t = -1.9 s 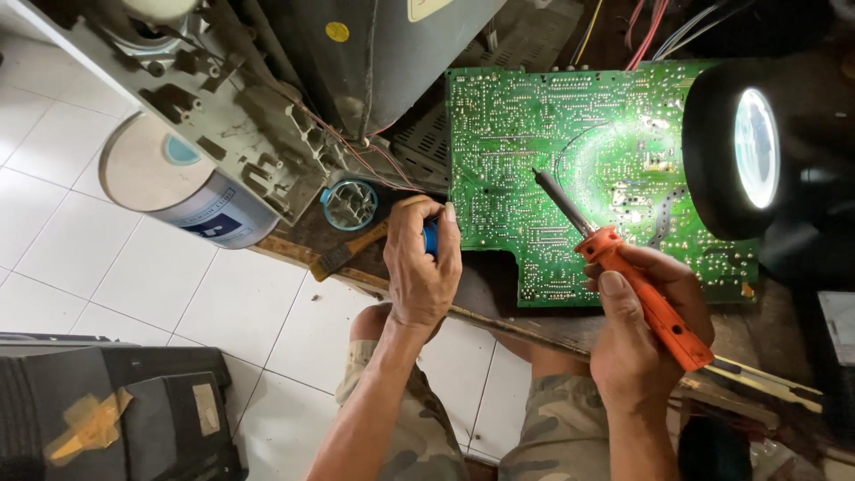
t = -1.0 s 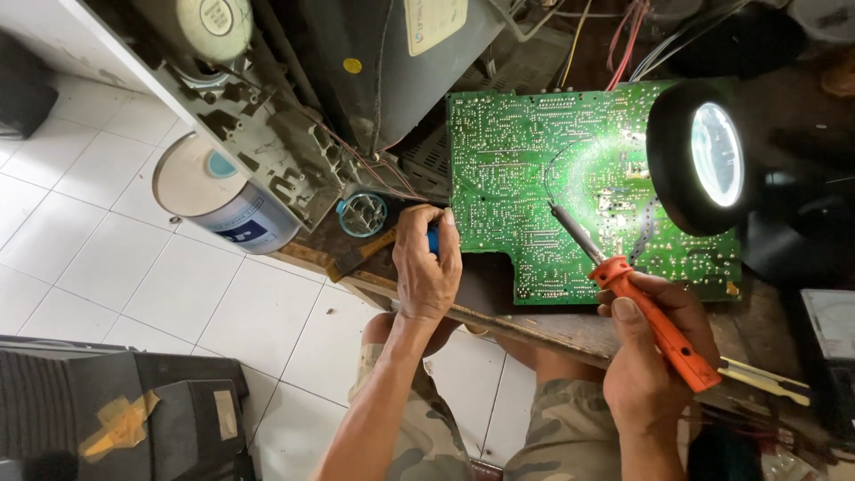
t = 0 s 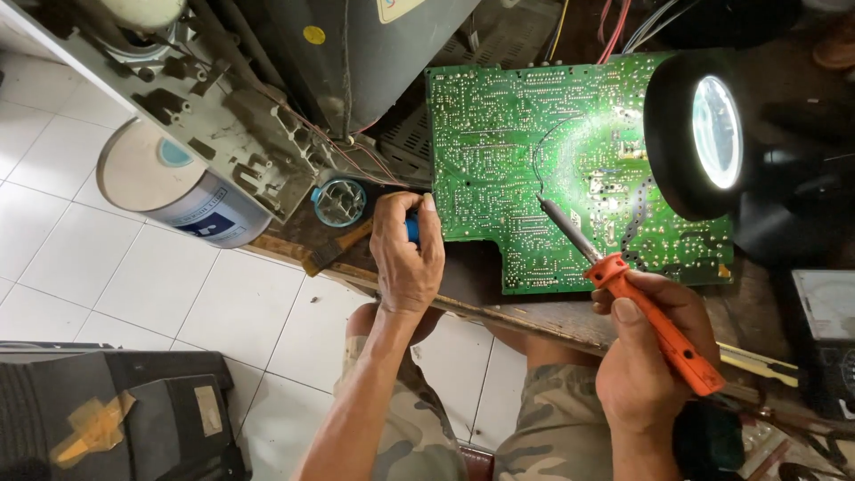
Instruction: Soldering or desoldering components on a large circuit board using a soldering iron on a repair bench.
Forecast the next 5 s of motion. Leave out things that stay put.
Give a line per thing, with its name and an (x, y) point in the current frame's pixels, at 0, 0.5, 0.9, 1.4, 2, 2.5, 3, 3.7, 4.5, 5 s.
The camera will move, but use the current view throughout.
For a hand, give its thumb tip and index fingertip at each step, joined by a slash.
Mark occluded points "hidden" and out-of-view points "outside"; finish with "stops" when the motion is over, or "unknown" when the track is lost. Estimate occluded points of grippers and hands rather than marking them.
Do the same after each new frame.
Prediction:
orange-handled soldering iron: (624, 287) (643, 312) (649, 318) (634, 317) (621, 316) (620, 315) (646, 314) (684, 319) (673, 319) (663, 323)
right hand: (625, 307)/(638, 277) (651, 331)/(658, 303) (661, 337)/(663, 309) (646, 336)/(648, 307) (630, 336)/(632, 307) (629, 333)/(634, 305) (657, 331)/(662, 306) (690, 338)/(700, 314) (679, 337)/(689, 311) (672, 338)/(680, 315)

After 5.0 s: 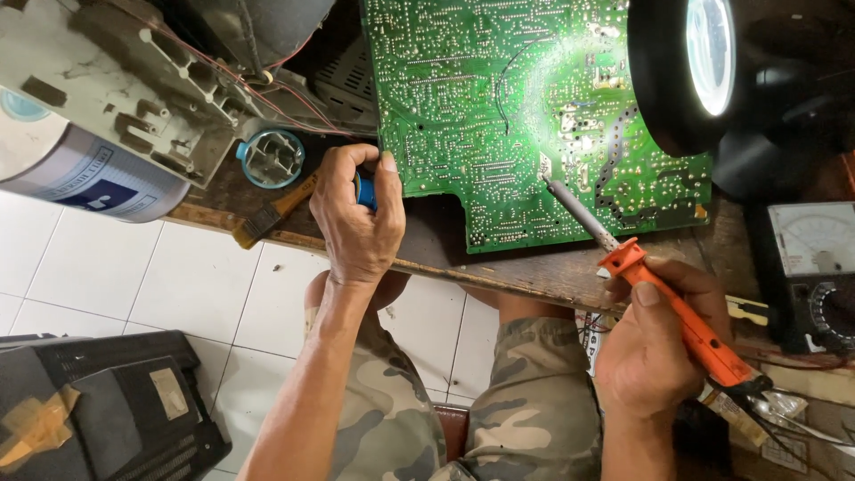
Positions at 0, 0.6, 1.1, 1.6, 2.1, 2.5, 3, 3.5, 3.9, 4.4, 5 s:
orange-handled soldering iron: (639, 275) (657, 293) (695, 317) (713, 324) (711, 323) (693, 316) (690, 313) (702, 317) (689, 311) (673, 309) (674, 309)
small blue solder wire spool: (365, 190) (365, 188) (367, 189) (367, 190) (368, 190) (367, 191) (365, 190) (471, 231) hidden hidden hidden
left hand: (384, 159)/(381, 160) (385, 158)/(381, 159) (386, 158)/(380, 159) (386, 158)/(383, 159) (387, 158)/(382, 160) (388, 158)/(384, 161) (386, 158)/(380, 155) (495, 203)/(489, 208) (563, 213)/(557, 217) (561, 209)/(554, 220) (560, 206)/(553, 220)
right hand: (648, 292)/(656, 265) (672, 308)/(674, 287) (710, 342)/(705, 313) (731, 346)/(724, 320) (727, 343)/(726, 321) (708, 335)/(708, 312) (703, 332)/(705, 312) (713, 335)/(715, 314) (699, 329)/(705, 308) (684, 327)/(692, 306) (687, 327)/(691, 304)

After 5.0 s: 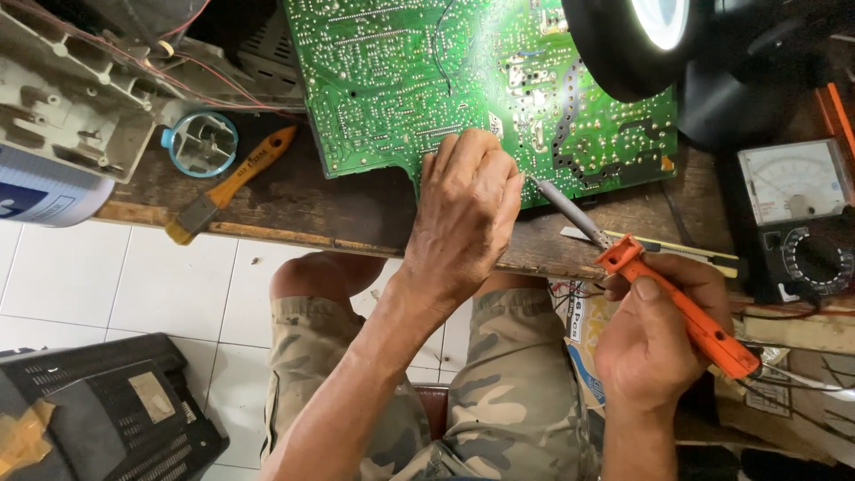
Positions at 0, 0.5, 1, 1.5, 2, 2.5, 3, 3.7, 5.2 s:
right hand: (648, 289)/(655, 264) (645, 286)/(653, 263) (643, 288)/(651, 264) (645, 287)/(652, 265) (648, 288)/(656, 266) (652, 291)/(659, 267) (649, 286)/(656, 265) (646, 285)/(656, 265) (629, 296)/(644, 269)

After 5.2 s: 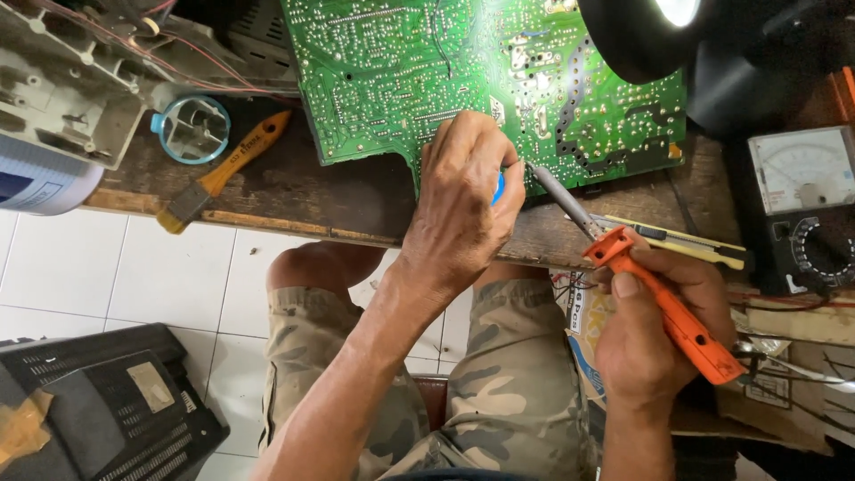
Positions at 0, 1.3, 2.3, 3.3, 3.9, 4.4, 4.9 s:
orange-handled soldering iron: (627, 267) (633, 263) (657, 262) (631, 260) (631, 261) (637, 263) (667, 251)
small blue solder wire spool: (498, 188) (503, 187) (427, 201) (499, 195) (475, 197) (454, 199) (361, 192)
left hand: (507, 160)/(503, 172) (512, 159)/(507, 172) (461, 170)/(456, 173) (507, 168)/(500, 178) (509, 165)/(500, 179) (474, 172)/(470, 177) (385, 154)/(376, 156)
right hand: (628, 284)/(645, 256) (640, 275)/(646, 256) (676, 274)/(678, 257) (640, 277)/(649, 254) (638, 278)/(647, 255) (648, 282)/(660, 259) (683, 270)/(683, 240)

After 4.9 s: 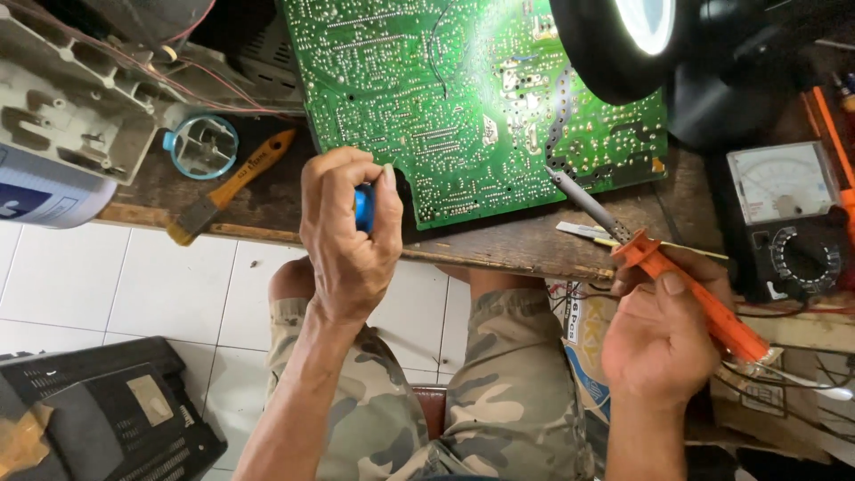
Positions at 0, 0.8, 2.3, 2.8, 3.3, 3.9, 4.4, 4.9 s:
orange-handled soldering iron: (653, 263) (657, 254) (650, 244) (669, 245) outside outside outside outside
small blue solder wire spool: (363, 208) (492, 121) outside (490, 35) (522, 35) outside (599, 3) outside
black magnifying desk lamp: (623, 32) (623, 32) outside outside outside outside outside outside
left hand: (386, 174)/(377, 175) (566, 73)/(530, 34) outside outside outside/(579, 22) outside/(600, 1) outside/(618, 34) outside
right hand: (668, 280)/(668, 253) (696, 279)/(675, 250) (673, 268)/(666, 240) (689, 267)/(685, 237) (753, 106)/(835, 81) (741, 35)/outside (789, 28)/outside (741, 37)/outside

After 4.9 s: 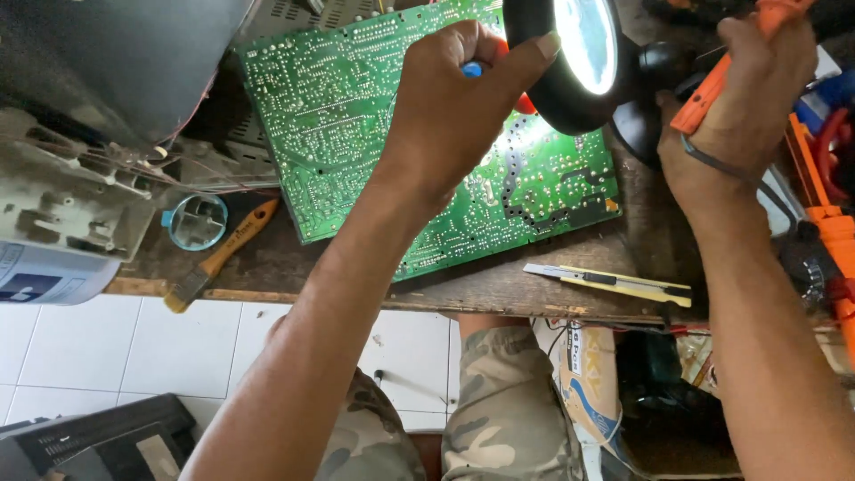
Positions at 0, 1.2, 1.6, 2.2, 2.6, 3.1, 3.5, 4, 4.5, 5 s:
orange-handled soldering iron: (771, 19) (775, 60) (779, 60) (820, 214) (598, 303) (594, 279) (614, 248) (628, 223) (603, 201) (598, 201)
small blue solder wire spool: (472, 69) (533, 38) (516, 68) (408, 156) (490, 322) (469, 318) (424, 198) (448, 134) hidden hidden
black magnifying desk lamp: (568, 45) (627, 35) (612, 31) (603, 46) stops
left hand: (546, 45)/(509, 86) (609, 27)/(593, 9) (587, 53)/(563, 73) (450, 143)/(440, 173) (539, 308)/(530, 323) (489, 322)/(522, 323) (467, 181)/(468, 201) (466, 122)/(456, 141) (475, 114)/(466, 137) (474, 117)/(467, 142)
right hand: (670, 90)/(724, 33) (672, 102)/(806, 2) (678, 97)/(807, 7) (768, 235)/(786, 201) (556, 327)/(577, 322) (556, 314)/(570, 296) (602, 281)/(619, 247) (621, 246)/(645, 214) (603, 219)/(624, 196) (597, 218)/(618, 196)

